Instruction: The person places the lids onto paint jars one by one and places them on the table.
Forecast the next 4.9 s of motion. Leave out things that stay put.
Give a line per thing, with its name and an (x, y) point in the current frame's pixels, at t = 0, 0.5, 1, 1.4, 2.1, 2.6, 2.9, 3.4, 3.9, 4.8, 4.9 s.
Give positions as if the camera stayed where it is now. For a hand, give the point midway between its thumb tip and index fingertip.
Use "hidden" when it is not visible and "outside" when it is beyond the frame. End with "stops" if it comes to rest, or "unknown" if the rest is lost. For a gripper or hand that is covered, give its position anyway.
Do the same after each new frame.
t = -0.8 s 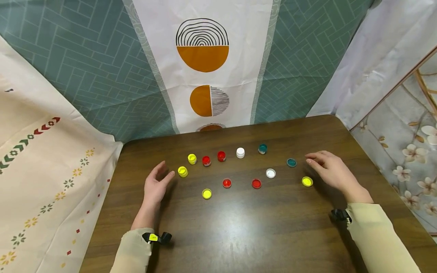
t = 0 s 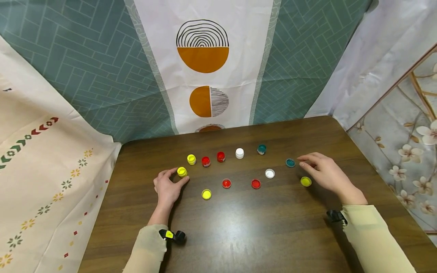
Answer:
yellow paint jar: (182, 173) (182, 172) (174, 169) (173, 172) (177, 175) (178, 176) (178, 175) (195, 176) (203, 178) stops
yellow jar lid: (206, 194) (206, 194) (206, 194) (206, 194) (206, 194) (207, 196) (207, 189) (219, 162) (212, 173) (211, 178) (211, 178)
left hand: (180, 174) (180, 173) (174, 170) (171, 173) (175, 177) (177, 177) (177, 175) (192, 176) (201, 178) stops
right hand: (298, 162) (296, 163) (277, 164) (244, 171) (200, 194) (202, 197) (200, 189) (212, 164) (208, 175) stops

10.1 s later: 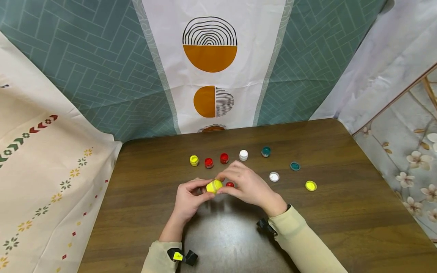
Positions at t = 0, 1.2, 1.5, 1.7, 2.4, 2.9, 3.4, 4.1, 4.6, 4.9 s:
yellow paint jar: (212, 187) (210, 182) (211, 182) (209, 182) (191, 178) (177, 188) stops
yellow jar lid: (217, 185) (215, 180) (214, 180) (212, 179) (187, 178) (175, 187) stops
left hand: (212, 189) (209, 183) (210, 182) (209, 182) (190, 179) (175, 188) (174, 188) (207, 161) stops
right hand: (215, 188) (212, 183) (212, 181) (213, 178) (227, 172) (240, 172) (242, 173) (246, 170) (244, 173) (244, 173)

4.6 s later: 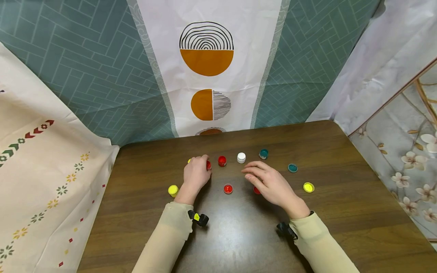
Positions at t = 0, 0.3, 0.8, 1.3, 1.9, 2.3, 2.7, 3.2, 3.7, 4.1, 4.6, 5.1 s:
red paint jar: (208, 165) (208, 166) (208, 166) (207, 165) (206, 165) (199, 171) (197, 174) (200, 174) (200, 174) (206, 176) (213, 179) (215, 182)
red jar lid: (228, 189) (228, 189) (228, 189) (228, 189) (228, 189) (228, 189) (228, 189) (228, 189) (228, 189) (225, 172) (223, 173) (221, 178)
left hand: (207, 166) (206, 166) (206, 165) (206, 166) (206, 166) (201, 170) (197, 175) (199, 174) (200, 174) (204, 177) (211, 181) (211, 183)
right hand: (242, 175) (242, 176) (242, 176) (242, 177) (240, 177) (233, 185) (226, 188) (221, 190) (223, 190) (220, 172) (218, 174) (217, 179)

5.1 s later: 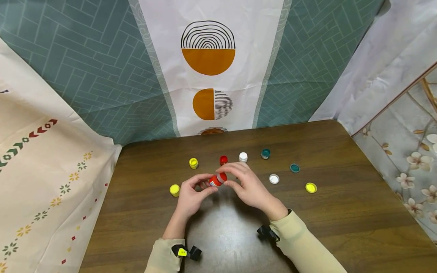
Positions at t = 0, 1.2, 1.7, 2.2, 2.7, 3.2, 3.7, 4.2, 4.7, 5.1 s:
red jar lid: (222, 177) (222, 181) (226, 183) (225, 184) (224, 182) (225, 183) stops
left hand: (213, 183) (214, 186) (218, 189) (219, 189) (216, 186) (218, 188) stops
right hand: (218, 178) (218, 183) (223, 186) (223, 181) (221, 185) (223, 186) (223, 179) (225, 185) stops

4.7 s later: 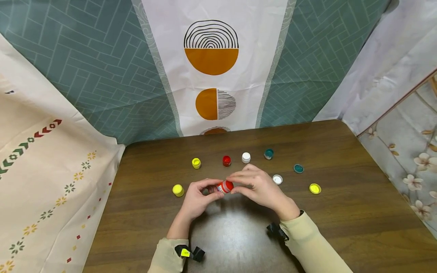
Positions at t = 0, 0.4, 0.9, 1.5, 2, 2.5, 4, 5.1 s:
red paint jar: (223, 187) (223, 188) (223, 188) (225, 190) (225, 190) (223, 190) (220, 185) (190, 188)
red jar lid: (229, 186) (229, 186) (228, 185) (230, 188) (231, 189) (229, 188) (226, 183) (189, 186)
left hand: (221, 189) (222, 190) (220, 189) (223, 193) (223, 192) (221, 191) (222, 185) (188, 187)
right hand: (228, 187) (228, 188) (229, 187) (229, 192) (233, 186) (227, 191) (223, 180) (255, 168)

